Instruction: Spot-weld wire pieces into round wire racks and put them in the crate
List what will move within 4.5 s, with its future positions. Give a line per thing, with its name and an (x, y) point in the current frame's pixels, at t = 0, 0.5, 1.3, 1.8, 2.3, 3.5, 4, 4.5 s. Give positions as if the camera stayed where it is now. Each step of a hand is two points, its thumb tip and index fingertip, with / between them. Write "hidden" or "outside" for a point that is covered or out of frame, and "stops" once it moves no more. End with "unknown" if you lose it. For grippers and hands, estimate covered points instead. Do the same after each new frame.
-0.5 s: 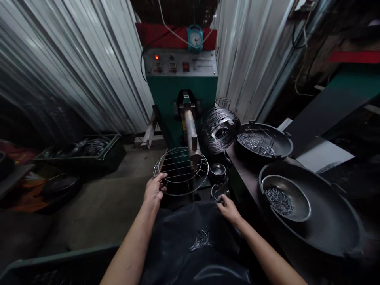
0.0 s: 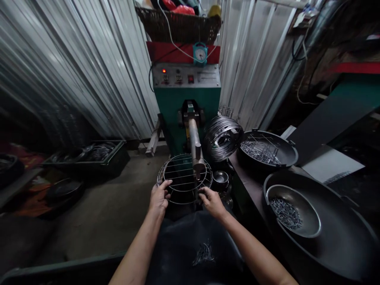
right hand: (199, 194)/(197, 194) (200, 189)/(199, 189) (203, 189)/(200, 187) (194, 193)/(189, 192) (195, 195)/(188, 194) (199, 188)/(196, 187) (198, 186)/(195, 186) (203, 247)/(203, 246)

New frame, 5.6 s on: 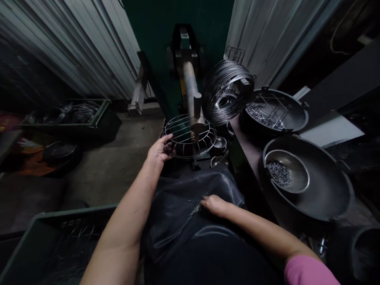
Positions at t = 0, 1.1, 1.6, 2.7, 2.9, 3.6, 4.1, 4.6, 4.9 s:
round wire rack: (189, 137) (185, 136) (185, 135) (187, 135) (187, 135) (188, 136) (189, 139) (189, 142) (193, 151)
right hand: (205, 207)/(203, 209) (204, 171)/(201, 170) (198, 153)/(196, 153) (200, 149)/(199, 150) (200, 149)/(199, 150) (205, 151)/(204, 147) (223, 177)/(219, 173) (222, 174)/(219, 172) (217, 156)/(213, 153)

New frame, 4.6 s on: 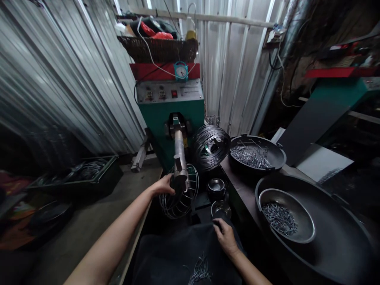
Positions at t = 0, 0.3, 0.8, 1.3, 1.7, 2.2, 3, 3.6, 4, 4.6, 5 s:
round wire rack: (179, 191) (183, 200) (186, 202) (188, 203) (187, 204) (188, 204) (187, 208) stops
left hand: (174, 194)/(177, 181) (181, 205)/(179, 188) (185, 209)/(181, 194) (187, 209)/(181, 195) (187, 209)/(180, 196) (188, 209)/(182, 197) (186, 207)/(183, 199) (186, 207)/(181, 199) (186, 206)/(182, 199) (185, 210)/(179, 198) (187, 210)/(182, 198)
right hand: (214, 224)/(212, 222) (204, 203)/(202, 201) (196, 205)/(195, 206) (195, 203)/(194, 204) (197, 204)/(197, 207) (199, 211)/(199, 214) (193, 200)/(193, 201) (194, 198)/(194, 199) (194, 205)/(194, 203) (199, 221)/(199, 221) (200, 222)/(200, 223)

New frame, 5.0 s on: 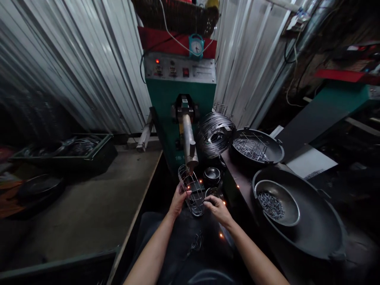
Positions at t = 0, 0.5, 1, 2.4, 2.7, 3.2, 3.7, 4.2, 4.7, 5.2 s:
left hand: (191, 192)/(185, 182) (189, 190)/(188, 189) (189, 188)/(188, 191) (191, 195)/(188, 185) (191, 193)/(188, 182) (193, 193)/(187, 182) (192, 188)/(185, 178) stops
right hand: (204, 203)/(204, 204) (200, 189)/(198, 190) (199, 184)/(198, 188) (199, 186)/(199, 188) (197, 181)/(199, 185) (200, 189)/(201, 190) (196, 180)/(196, 182) (198, 184)/(200, 186) (201, 191)/(201, 193) (200, 192)/(198, 193)

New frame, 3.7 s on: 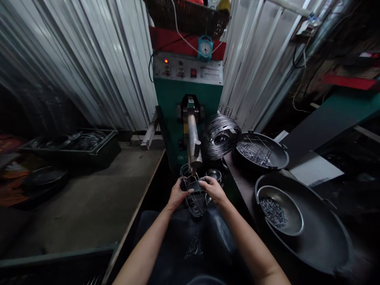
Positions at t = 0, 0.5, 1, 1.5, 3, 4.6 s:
left hand: (193, 190)/(186, 179) (193, 188)/(187, 180) (192, 191)/(185, 180) (191, 191)/(185, 181) (190, 185)/(186, 182) (186, 182)/(189, 187)
right hand: (198, 182)/(198, 183) (199, 186)/(201, 188) (202, 194)/(202, 195) (201, 194)/(199, 195) (201, 193)/(202, 193) (199, 186)/(200, 188)

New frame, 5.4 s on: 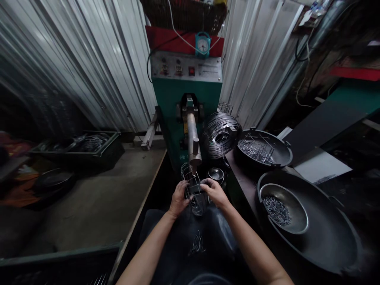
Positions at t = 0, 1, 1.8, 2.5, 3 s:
round wire rack: (194, 189) (194, 189) (194, 188) (158, 216) (152, 222)
left hand: (192, 195)/(190, 184) (192, 192)/(189, 180) (193, 190)/(187, 176) (155, 208)/(158, 192) (134, 218)/(158, 209)
right hand: (200, 185)/(201, 185) (201, 189)/(201, 189) (200, 181)/(199, 180) (220, 202)/(219, 201) (215, 213)/(215, 210)

